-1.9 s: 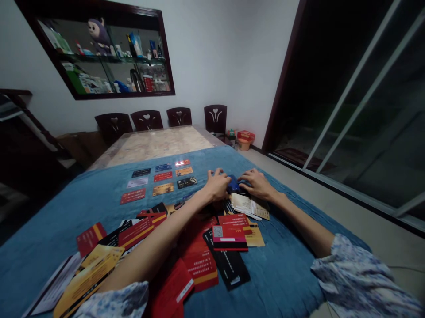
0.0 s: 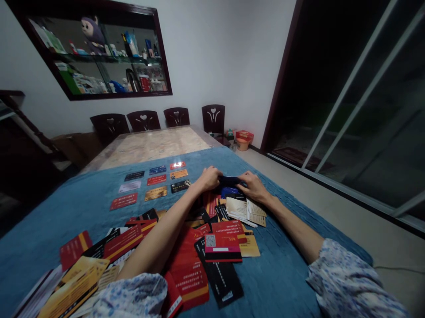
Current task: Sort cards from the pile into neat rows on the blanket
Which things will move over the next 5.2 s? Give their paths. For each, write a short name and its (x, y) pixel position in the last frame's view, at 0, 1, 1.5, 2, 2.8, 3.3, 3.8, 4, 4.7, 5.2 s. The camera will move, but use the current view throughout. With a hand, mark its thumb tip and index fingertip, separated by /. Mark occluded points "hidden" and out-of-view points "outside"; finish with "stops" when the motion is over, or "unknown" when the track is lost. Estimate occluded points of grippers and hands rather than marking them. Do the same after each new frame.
dark blue card: (230, 181) (231, 174) (232, 178) (226, 181) (225, 178) (221, 179) (207, 180) (196, 179) (167, 178) (156, 171)
left hand: (215, 180)/(221, 181) (220, 181)/(225, 179) (225, 176)/(232, 174) (215, 179)/(220, 178) (215, 175)/(220, 173) (209, 180)/(216, 174) (195, 187)/(202, 175) (187, 185)/(191, 174) (159, 187)/(163, 174) (150, 180)/(154, 171)
right hand: (237, 184)/(234, 184) (238, 175)/(235, 173) (235, 176)/(230, 174) (238, 181)/(230, 175) (234, 182)/(229, 171) (231, 184)/(227, 171) (217, 184)/(213, 172) (206, 184)/(202, 172) (179, 181)/(174, 171) (168, 174)/(166, 169)

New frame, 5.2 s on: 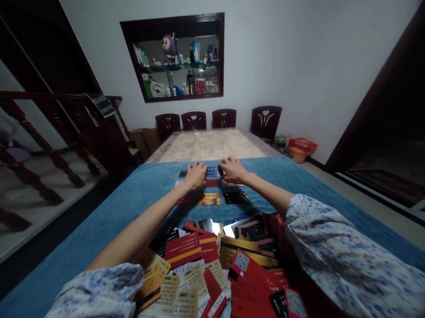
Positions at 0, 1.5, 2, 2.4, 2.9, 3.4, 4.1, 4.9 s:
red VIP card: (319, 313) (319, 313) (319, 313) (319, 313) (319, 313) (319, 313) (327, 311) (273, 244)
left hand: (203, 179)/(207, 171) (201, 178)/(204, 174) (202, 177)/(205, 172) (201, 176)/(203, 170) (217, 187)/(219, 181) (243, 212)/(246, 204) (316, 315)/(299, 269) (258, 238)/(267, 231)
right hand: (222, 178)/(220, 171) (218, 175)/(215, 172) (219, 175)/(215, 171) (225, 175)/(221, 172) (238, 181)/(236, 183) (264, 205)/(261, 206) (284, 226)/(280, 227) (282, 269)/(272, 248)

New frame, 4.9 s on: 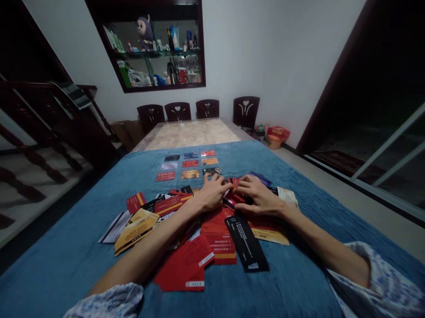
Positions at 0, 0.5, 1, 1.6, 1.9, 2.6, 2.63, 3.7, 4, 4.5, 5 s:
red VIP card: (232, 195) (230, 193) (230, 187) (231, 183) (232, 184) (232, 180) (232, 180) (229, 174) (223, 167) (215, 153) (210, 148)
left hand: (223, 195)/(230, 190) (217, 190)/(224, 189) (217, 182)/(227, 181) (218, 185)/(226, 181) (217, 185)/(226, 179) (216, 184)/(226, 177) (216, 184)/(226, 177) (219, 181)/(222, 172) (215, 174)/(217, 167) (208, 163)/(209, 155) (204, 156)/(205, 151)
right hand: (234, 206)/(231, 197) (232, 207)/(230, 197) (238, 188)/(235, 189) (241, 187)/(233, 179) (241, 187)/(232, 177) (240, 184)/(234, 174) (241, 184)/(234, 174) (237, 180)/(233, 169) (232, 176)/(228, 165) (222, 162)/(220, 154) (217, 155)/(216, 152)

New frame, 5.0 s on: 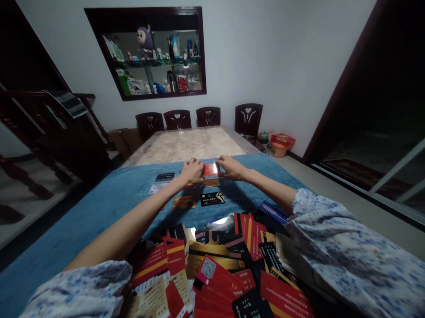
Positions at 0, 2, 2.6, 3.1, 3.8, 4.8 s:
dark blue card: (274, 213) (274, 213) (274, 213) (274, 213) (284, 221) (280, 218)
left hand: (203, 177)/(204, 170) (203, 176)/(204, 173) (207, 176)/(210, 171) (224, 193)/(232, 189) (264, 217)/(272, 215) (267, 215)/(268, 211)
right hand: (219, 175)/(218, 170) (220, 173)/(216, 166) (244, 180)/(238, 176) (271, 199)/(263, 197) (275, 218)/(274, 211) (276, 219)/(271, 209)

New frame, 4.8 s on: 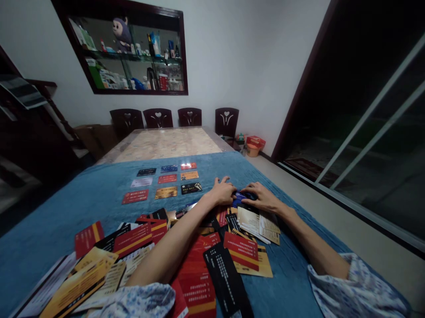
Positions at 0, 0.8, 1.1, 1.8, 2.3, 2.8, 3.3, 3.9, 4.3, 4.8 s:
dark blue card: (240, 196) (242, 188) (241, 186) (241, 181) (238, 181) (239, 185) (235, 181) (220, 180) (202, 177) (178, 175)
left hand: (235, 198)/(236, 196) (227, 189)/(233, 188) (226, 188)/(232, 187) (233, 180)/(239, 178) (228, 182)/(232, 181) (226, 183)/(234, 181) (224, 180)/(231, 176) (207, 186)/(214, 172) (192, 182)/(197, 170) (173, 183)/(177, 171)
right hand: (241, 200)/(239, 194) (251, 191)/(245, 190) (249, 188)/(245, 188) (247, 182)/(244, 180) (247, 184)/(244, 184) (247, 186)/(241, 181) (241, 186)/(239, 175) (227, 184)/(225, 174) (210, 183)/(208, 171) (189, 180)/(186, 168)

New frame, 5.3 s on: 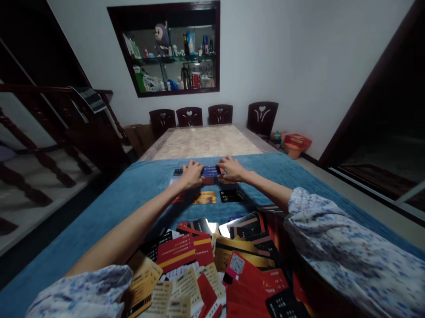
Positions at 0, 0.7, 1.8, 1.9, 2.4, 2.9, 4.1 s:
dark blue card: (301, 219) (301, 219) (301, 219) (301, 219) (301, 219) (301, 219) (340, 227)
left hand: (201, 178)/(205, 171) (198, 175)/(201, 171) (196, 174)/(200, 167) (196, 173)/(200, 166) (216, 177)/(220, 175) (263, 206)/(270, 202) (341, 260)/(349, 258)
right hand: (219, 177)/(216, 170) (213, 173)/(211, 169) (216, 171)/(213, 166) (219, 171)/(215, 166) (249, 176)/(245, 178) (302, 204)/(297, 206) (351, 229)/(338, 224)

